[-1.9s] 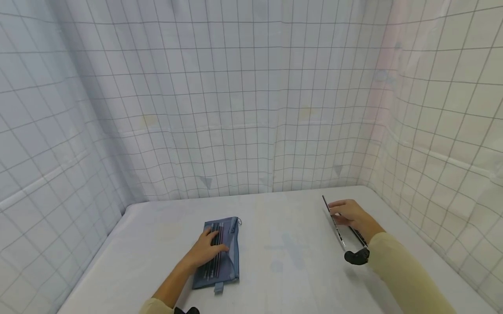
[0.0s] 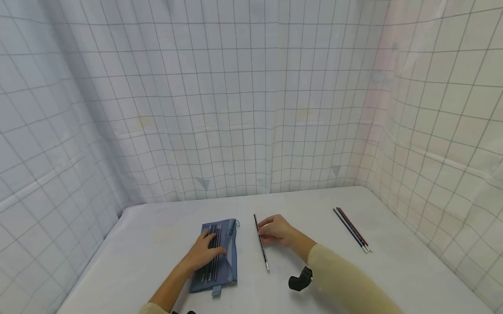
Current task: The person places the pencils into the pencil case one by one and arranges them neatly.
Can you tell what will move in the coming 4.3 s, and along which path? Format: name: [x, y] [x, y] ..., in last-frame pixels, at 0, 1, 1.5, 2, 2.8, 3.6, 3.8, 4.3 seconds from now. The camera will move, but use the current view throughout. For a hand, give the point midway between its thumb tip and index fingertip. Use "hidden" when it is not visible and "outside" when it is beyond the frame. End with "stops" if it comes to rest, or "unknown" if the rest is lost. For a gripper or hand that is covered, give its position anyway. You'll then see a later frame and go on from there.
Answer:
black pencil with white eraser: [261, 242] [243, 250] [233, 253] hidden hidden hidden hidden hidden
right hand: [250, 230] [230, 238] [220, 237] [218, 235] [228, 229] [244, 222] [249, 220] [263, 217]

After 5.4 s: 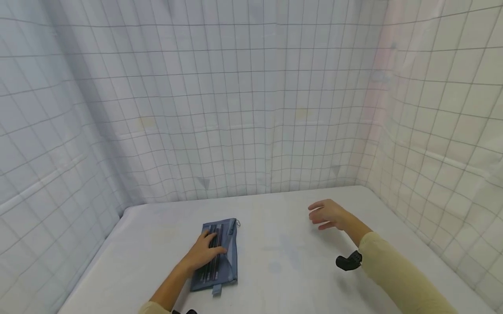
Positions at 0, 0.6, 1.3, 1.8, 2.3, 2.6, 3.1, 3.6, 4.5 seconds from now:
dark blue pencil with white eraser: [351, 230] [351, 230] [351, 230] [347, 230] [346, 230] [347, 229] [346, 226] [340, 225] [325, 227]
right hand: [302, 213] [322, 213] [336, 219] [333, 221] [332, 220] [332, 218] [332, 216] [326, 214] [310, 216]

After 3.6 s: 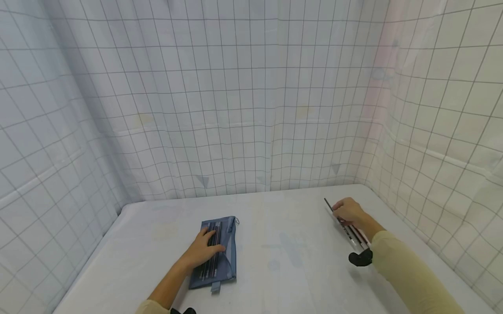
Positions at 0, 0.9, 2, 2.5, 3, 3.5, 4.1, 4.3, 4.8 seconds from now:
dark blue pencil with white eraser: [340, 222] [325, 225] [309, 228] [301, 230] [291, 231] [285, 232] [277, 235] [272, 236] [259, 238]
right hand: [325, 212] [310, 214] [295, 216] [287, 217] [278, 219] [272, 220] [263, 222] [259, 223] [247, 225]

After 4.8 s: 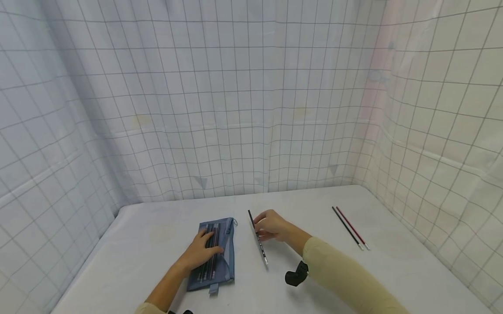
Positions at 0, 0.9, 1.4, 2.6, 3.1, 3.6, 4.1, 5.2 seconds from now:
dark blue pencil with white eraser: [258, 239] [239, 248] [232, 251] hidden hidden hidden hidden hidden
right hand: [245, 226] [227, 237] [220, 235] [219, 229] [231, 222] [248, 216] [263, 212] [289, 210]

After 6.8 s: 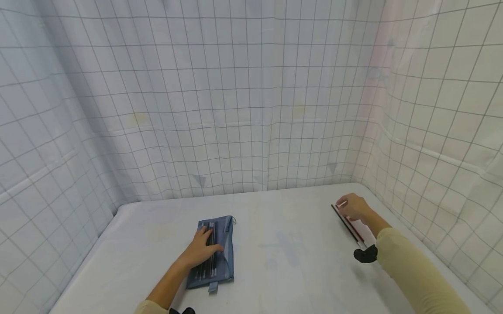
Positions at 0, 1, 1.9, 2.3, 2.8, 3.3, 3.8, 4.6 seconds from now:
black pencil with white eraser: [347, 226] [349, 228] [342, 220] [332, 220] [314, 220] [303, 223] [291, 226] [264, 234]
right hand: [330, 207] [333, 216] [328, 208] [318, 207] [302, 208] [290, 211] [278, 213] [251, 221]

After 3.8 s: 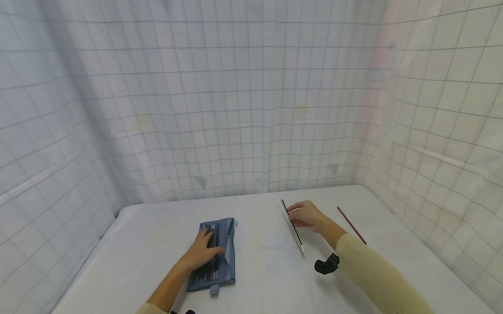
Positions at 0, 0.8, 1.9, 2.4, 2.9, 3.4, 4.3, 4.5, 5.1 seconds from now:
black pencil with white eraser: [293, 228] [266, 235] [239, 249] [229, 252] hidden hidden hidden hidden hidden
right hand: [279, 214] [252, 223] [226, 236] [219, 235] [218, 231] [222, 228] [238, 221] [242, 221] [260, 217]

